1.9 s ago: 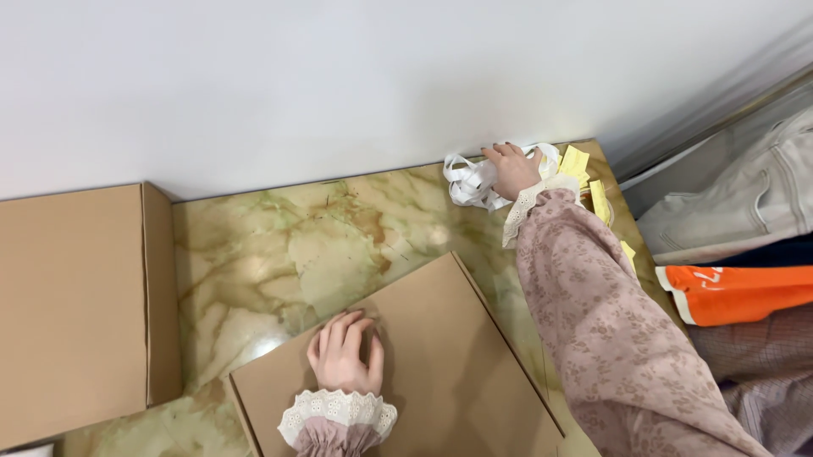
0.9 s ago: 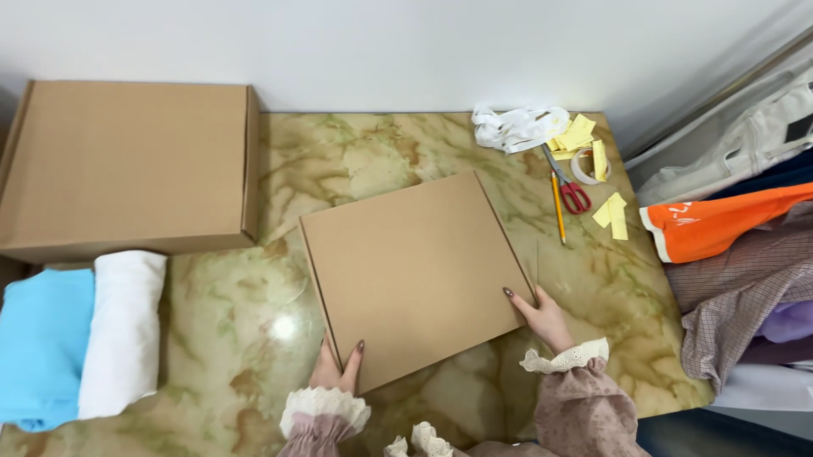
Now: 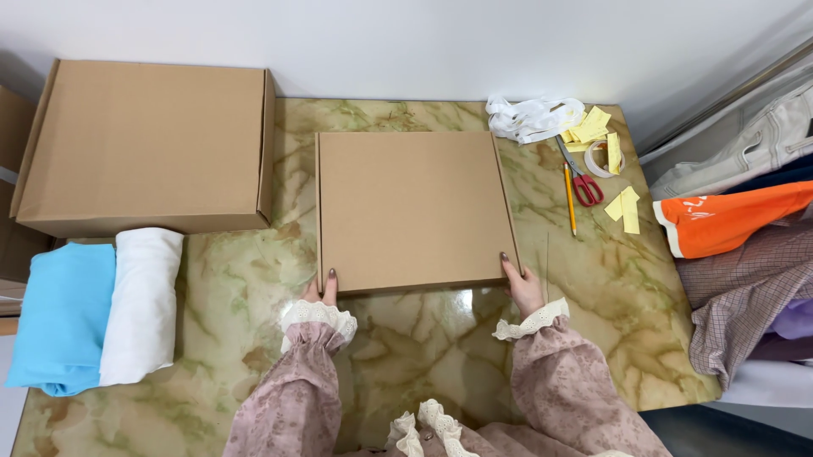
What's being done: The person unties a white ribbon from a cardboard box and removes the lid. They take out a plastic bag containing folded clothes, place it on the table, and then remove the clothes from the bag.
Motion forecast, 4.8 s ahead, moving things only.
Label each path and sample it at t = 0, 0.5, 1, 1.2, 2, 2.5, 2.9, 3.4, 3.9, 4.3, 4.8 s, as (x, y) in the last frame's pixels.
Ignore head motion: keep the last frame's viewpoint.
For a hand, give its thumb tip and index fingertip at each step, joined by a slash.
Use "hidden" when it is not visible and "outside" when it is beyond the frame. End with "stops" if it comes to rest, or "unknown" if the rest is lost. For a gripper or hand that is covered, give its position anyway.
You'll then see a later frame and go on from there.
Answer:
brown cardboard box: (414, 211) (411, 212) (413, 210) (414, 209) (420, 200) (426, 213) (425, 252) (419, 254) (417, 224) (433, 151) (447, 172)
left hand: (336, 268)/(317, 275) (338, 262)/(320, 274) (324, 261)/(317, 273) (329, 262)/(319, 272) (339, 249)/(326, 264) (342, 279)/(324, 283) (347, 309)/(330, 307) (346, 198)/(322, 196) (326, 178)/(300, 160) (295, 174)/(289, 136) (333, 177)/(289, 130)
right hand: (498, 255)/(508, 265) (503, 256)/(509, 266) (503, 260)/(525, 264) (504, 255)/(529, 259) (525, 220)/(530, 243) (529, 247)/(533, 261) (532, 278)/(529, 277) (469, 173)/(496, 177) (498, 134)/(521, 140) (594, 131)/(570, 109) (585, 162)/(592, 139)

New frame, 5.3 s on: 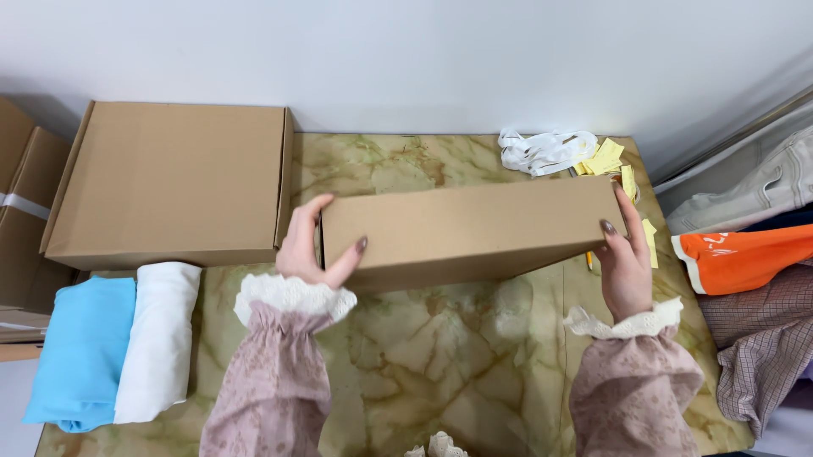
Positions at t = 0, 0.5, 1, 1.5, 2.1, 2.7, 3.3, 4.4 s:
brown cardboard box: (465, 237) (487, 282) (467, 238) (442, 201) (412, 251) (451, 274) (433, 250) (429, 249)
left hand: (365, 246)/(331, 196) (379, 329)/(342, 275) (468, 355)/(413, 314) (467, 309)/(394, 269) (277, 266)/(301, 274) (395, 313)/(355, 298) (375, 305)/(339, 284) (349, 307)/(327, 303)
right hand: (607, 225)/(619, 189) (623, 274)/(636, 240) (566, 99)/(575, 127) (416, 142)/(495, 96) (469, 303)/(417, 222) (555, 266)/(563, 262) (533, 281)/(544, 280) (518, 294)/(548, 306)

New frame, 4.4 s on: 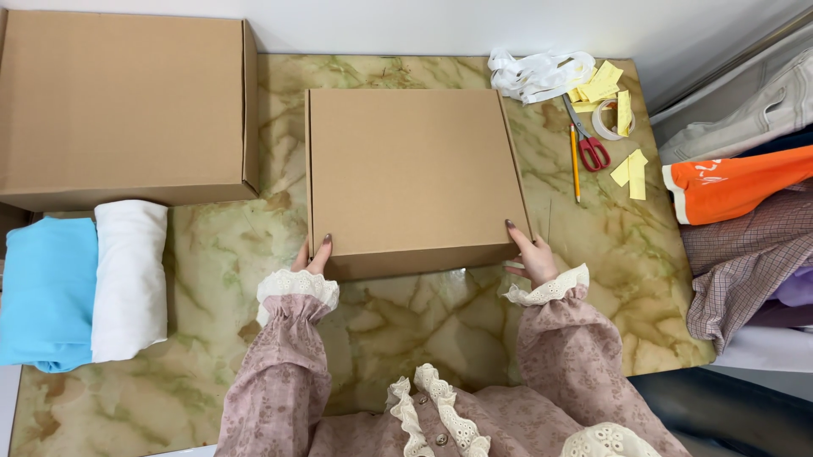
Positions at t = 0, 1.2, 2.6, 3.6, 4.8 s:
brown cardboard box: (414, 180) (428, 128) (407, 83) (352, 88) (352, 88)
clear plastic bag of folded clothes: hidden (403, 157) (403, 157) (349, 137) (353, 161)
left hand: (329, 238)/(308, 237) (322, 73)/(218, 27) (281, 45)/(278, 59) (317, 154)/(273, 142) (324, 163)/(293, 183)
right hand: (505, 223)/(534, 236) (556, 83)/(624, 48) (506, 62)/(502, 73) (403, 130)/(429, 115) (389, 130)/(406, 115)

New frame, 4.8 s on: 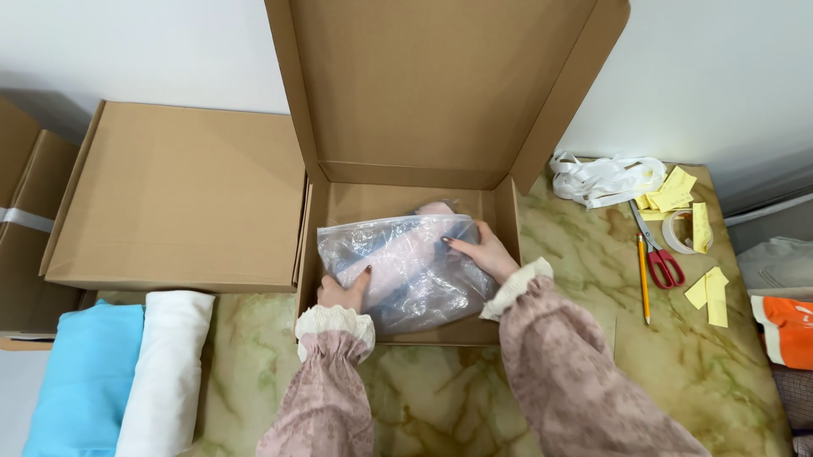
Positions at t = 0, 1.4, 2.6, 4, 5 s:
brown cardboard box: (413, 188) (413, 188) (413, 188) (434, 238) (426, 288)
clear plastic bag of folded clothes: (404, 269) (756, 455) outside stops
left hand: (375, 272)/(338, 283) (611, 365)/(575, 327) (523, 279)/(513, 255) (322, 219)/(315, 214) (349, 382)/(312, 334)
right hand: (445, 244)/(463, 224) (693, 399)/(731, 385) (669, 276)/(683, 253) (568, 211)/(574, 211) (542, 375)/(569, 319)

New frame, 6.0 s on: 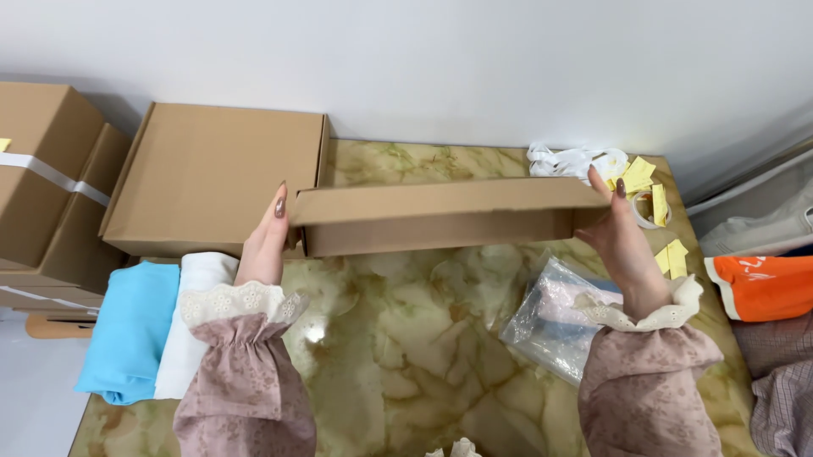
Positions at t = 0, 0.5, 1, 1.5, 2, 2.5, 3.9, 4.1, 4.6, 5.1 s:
brown cardboard box: (442, 218) (439, 196) (438, 188) (434, 185) (431, 179) (424, 181) (412, 222) (410, 221) (413, 233) (420, 261)
left hand: (282, 199)/(281, 181) (304, 173)/(297, 198) (307, 157)/(292, 185) (316, 164)/(309, 137) (379, 155)/(366, 123) (350, 133)/(338, 108) (397, 249)/(380, 221) (375, 245)/(354, 222) (352, 278)/(308, 262) (339, 294)/(316, 271)
right hand: (622, 182)/(592, 165) (578, 173)/(574, 185) (579, 162)/(575, 178) (576, 153)/(556, 143) (487, 151)/(484, 126) (502, 127)/(514, 108) (415, 246)/(426, 215) (443, 232)/(461, 204) (475, 258)/(492, 252) (519, 283)/(533, 268)

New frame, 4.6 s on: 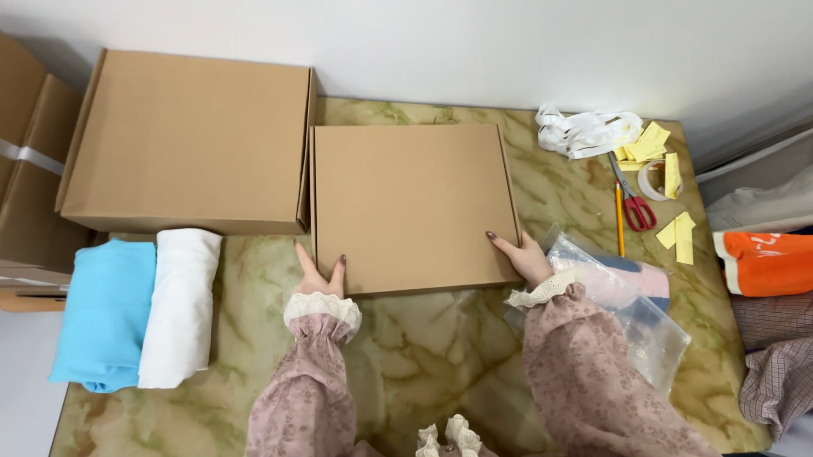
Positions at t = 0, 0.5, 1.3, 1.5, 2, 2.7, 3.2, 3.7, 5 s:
brown cardboard box: (413, 208) (423, 247) (336, 301) (243, 288) (77, 221) (100, 151) (118, 120) (112, 130) (217, 153)
left hand: (347, 260)/(297, 242) (335, 285)/(307, 257) (202, 366)/(175, 328) (104, 348)/(77, 312) outside (80, 244)/(30, 187) (100, 211)/(53, 148) (137, 240)/(95, 178) (454, 370)/(443, 326)
right hand: (480, 236)/(497, 228) (532, 269)/(545, 251) (480, 334)/(494, 295) (390, 320)/(411, 283) (202, 258)/(253, 232) (213, 213)/(236, 184) (221, 170)/(248, 145) (196, 216)/(214, 181) (521, 374)/(547, 351)

